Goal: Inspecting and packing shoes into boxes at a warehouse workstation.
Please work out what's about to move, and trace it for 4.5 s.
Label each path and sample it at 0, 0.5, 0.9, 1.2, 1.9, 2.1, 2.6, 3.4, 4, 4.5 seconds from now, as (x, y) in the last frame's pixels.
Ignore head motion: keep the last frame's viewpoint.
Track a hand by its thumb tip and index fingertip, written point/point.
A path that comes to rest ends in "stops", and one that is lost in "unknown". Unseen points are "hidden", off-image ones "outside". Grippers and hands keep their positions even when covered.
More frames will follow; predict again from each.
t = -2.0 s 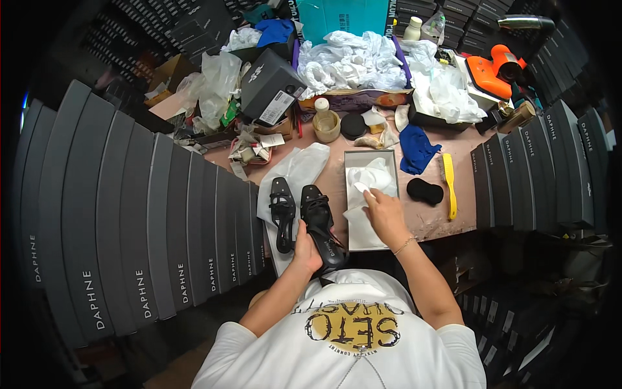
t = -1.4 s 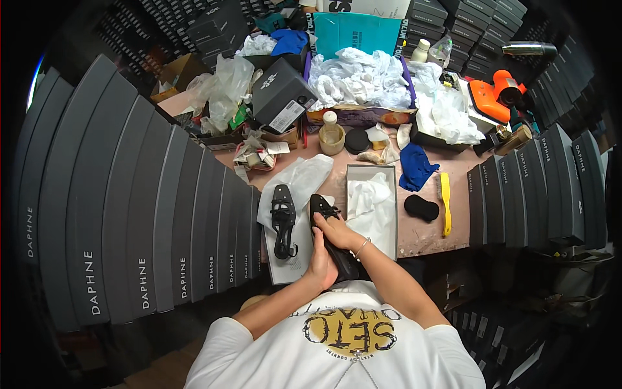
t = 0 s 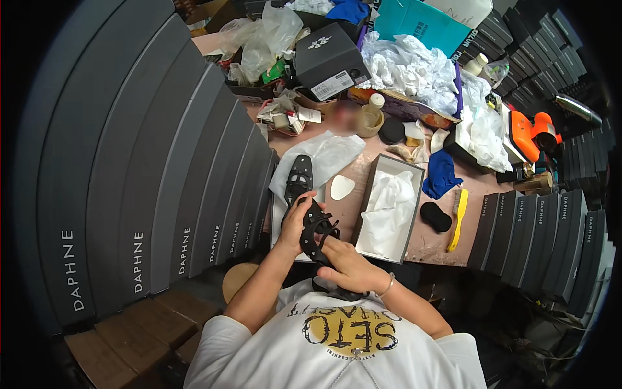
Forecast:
black studded heeled sandal: (321, 243) (304, 235) (306, 238) (324, 220) (340, 218) (339, 220) (336, 228) (341, 227) (354, 226) (342, 227)
white shoe insert: (342, 187) (340, 186) (339, 189) (342, 230) (350, 229) (351, 225) (339, 230) (339, 212) stops
left hand: (308, 198)/(317, 193) (299, 229)/(311, 229) (309, 235)/(314, 232) (327, 236)/(329, 222) (343, 226)/(344, 217) (344, 229)/(339, 218) (342, 233)/(340, 225) (342, 229)/(348, 233) (360, 241)/(351, 222) (345, 232)/(341, 228)
right hand: (316, 273)/(320, 249) (347, 195)/(346, 183) (350, 187)/(347, 181) (358, 233)/(356, 226) (358, 244)/(361, 239) (353, 241)/(356, 240) (348, 241)/(348, 233) (400, 191)/(404, 183) (364, 205)/(360, 188) (380, 180)/(384, 170)

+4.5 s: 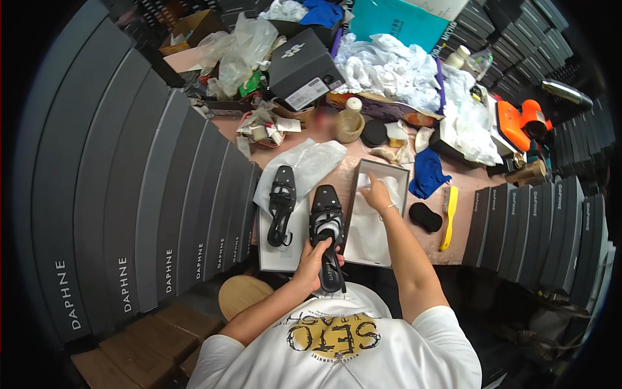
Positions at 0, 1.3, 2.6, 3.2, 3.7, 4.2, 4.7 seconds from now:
black studded heeled sandal: (328, 236) (342, 231) (346, 232) (349, 234) (345, 238) (350, 258) (339, 259)
white shoe insert: (327, 225) (343, 222) hidden hidden hidden hidden hidden
black polishing sponge: (425, 217) (425, 217) (417, 212) (370, 134) (356, 216) (361, 210) (351, 209)
left hand: (330, 240)/(326, 237) (340, 236)/(341, 228) (337, 195)/(363, 212) (327, 210)/(354, 213) (328, 208)/(356, 212) (336, 222)/(362, 228) (318, 218)/(347, 225)
right hand: (366, 185)/(368, 174) (347, 231)/(354, 226) (415, 223)/(423, 199) (378, 139)/(377, 125) (371, 217)/(368, 205) (354, 227)/(360, 225) (342, 241)/(346, 238)

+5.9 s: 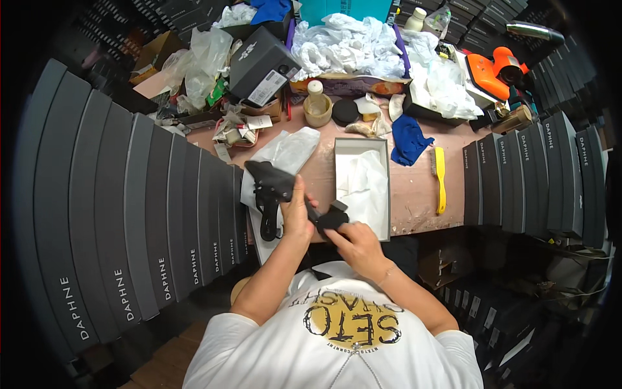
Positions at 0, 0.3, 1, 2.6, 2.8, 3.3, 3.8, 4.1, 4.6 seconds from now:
black studded heeled sandal: (294, 194) (315, 202) (362, 183) stops
black studded heeled sandal: (268, 211) (268, 211) (263, 195) (346, 221) (344, 225) (332, 228) (320, 221) (301, 204) (296, 186)
black polishing sponge: (329, 221) (331, 219) (374, 216) hidden (347, 218) (341, 222) (336, 226) (335, 225) (357, 228)
left hand: (302, 177)/(304, 185) (301, 178)/(324, 189) (272, 213)/(249, 188) (352, 248)/(350, 229) (346, 253)/(346, 238) (320, 231)/(334, 226) (305, 203)/(318, 206) (303, 196)/(291, 190) (295, 182)/(291, 175)
right hand: (345, 246)/(332, 229) (347, 238)/(333, 224) (376, 220)/(373, 198) (347, 213)/(351, 210) (344, 219)/(349, 217) (343, 273)/(335, 270) (355, 244)/(344, 232) (351, 249)/(340, 236) (365, 240)/(358, 224)

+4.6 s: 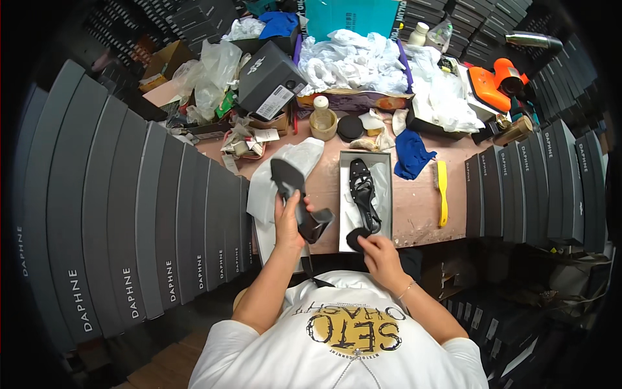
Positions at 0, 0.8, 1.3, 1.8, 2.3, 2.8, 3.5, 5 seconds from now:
black studded heeled sandal: (363, 194) (363, 194) (359, 189) (385, 191) (366, 190) (391, 203) (427, 193) (386, 207)
black studded heeled sandal: (299, 198) (322, 192) (282, 209) (276, 208) (337, 208) (354, 197) (294, 199) (272, 197)
black polishing sponge: (358, 239) (318, 227) (400, 188) stops
white translucent shoe bag: (377, 197) (377, 197) (377, 197) (366, 225) (355, 229) (410, 215) (401, 222) (321, 181)
left hand: (298, 194)/(294, 188) (309, 193)/(332, 183) (289, 218)/(271, 200) (286, 226)/(279, 215) (339, 221)/(344, 216) (333, 204)/(368, 202) (302, 219)/(296, 208) (299, 202)/(295, 193)
right hand: (366, 251)/(359, 236) (348, 247)/(336, 229) (363, 217)/(370, 190) (389, 214)/(387, 196) (372, 228)/(374, 200) (408, 224)/(386, 211) (436, 220)/(425, 198) (407, 219)/(386, 215)

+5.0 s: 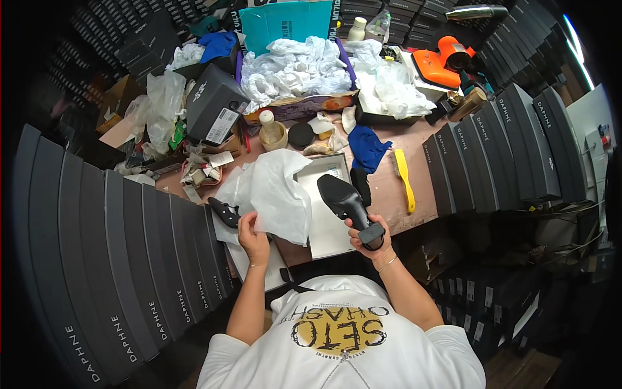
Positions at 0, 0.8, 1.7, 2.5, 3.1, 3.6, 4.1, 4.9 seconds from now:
black studded heeled sandal: (349, 207) (328, 198) (325, 204) (294, 214) (319, 213) stops
black studded heeled sandal: (229, 215) (229, 215) (229, 215) (229, 215) (229, 215) (285, 216) (337, 219) (275, 273)
white translucent shoe bag: (280, 194) (325, 194) (322, 202) (295, 207) (318, 215) (320, 209) stops
white translucent shoe bag: (234, 193) (234, 193) (234, 193) (234, 193) (234, 193) (234, 193) (251, 196) (242, 248)
left hand: (263, 220)/(257, 211) (311, 237)/(315, 228) (343, 256)/(345, 249) (293, 224)/(294, 217) (261, 232)/(237, 229) (300, 244)/(302, 236) (260, 169)/(259, 174) (249, 254)/(241, 242)
right hand: (372, 214)/(350, 215) (329, 213)/(327, 204) (320, 212)/(322, 194) (325, 265)/(317, 244) (328, 235)/(333, 214) (308, 252)/(307, 212) (362, 256)/(349, 243) (294, 260)/(281, 265)

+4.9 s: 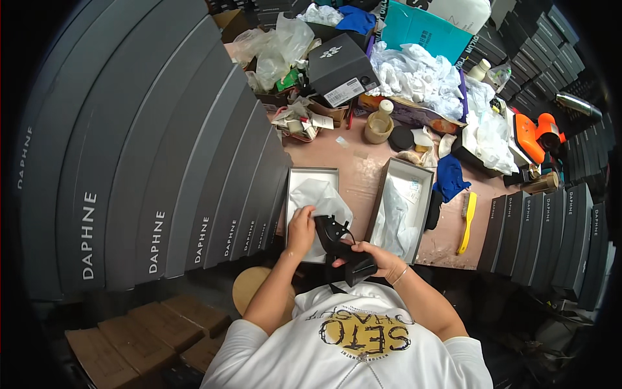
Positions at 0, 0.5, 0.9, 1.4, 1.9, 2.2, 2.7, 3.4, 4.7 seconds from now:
black studded heeled sandal: (342, 247) (371, 234) (390, 205) (385, 218) (330, 208) (363, 234) (408, 205) hidden hidden
white translucent shoe bag: (320, 209) (343, 203) (396, 199) (389, 213) (335, 203) (366, 238) (404, 206) hidden hidden
gray shoebox base: (400, 212) (400, 212) (400, 212) (400, 212) (400, 212) (400, 212) (400, 212) (392, 211) (363, 217)
gray shoebox lid: (312, 213) (312, 213) (312, 213) (312, 213) (312, 213) (312, 213) (312, 213) (400, 201) (354, 198)
left hand: (311, 219)/(309, 204) (355, 214)/(357, 207) (393, 259)/(408, 250) (394, 278)/(410, 268) (321, 224)/(323, 211) (332, 230)/(351, 193) (359, 218)/(353, 205) (353, 211)/(365, 213) (331, 232)/(365, 243)
right hand: (355, 244)/(337, 243) (390, 230)/(360, 235) (395, 202)/(384, 191) (386, 211)/(378, 201) (331, 255)/(328, 231) (404, 274)/(399, 244) (400, 231)/(421, 212) (426, 231)/(410, 226) (405, 238)/(413, 227)

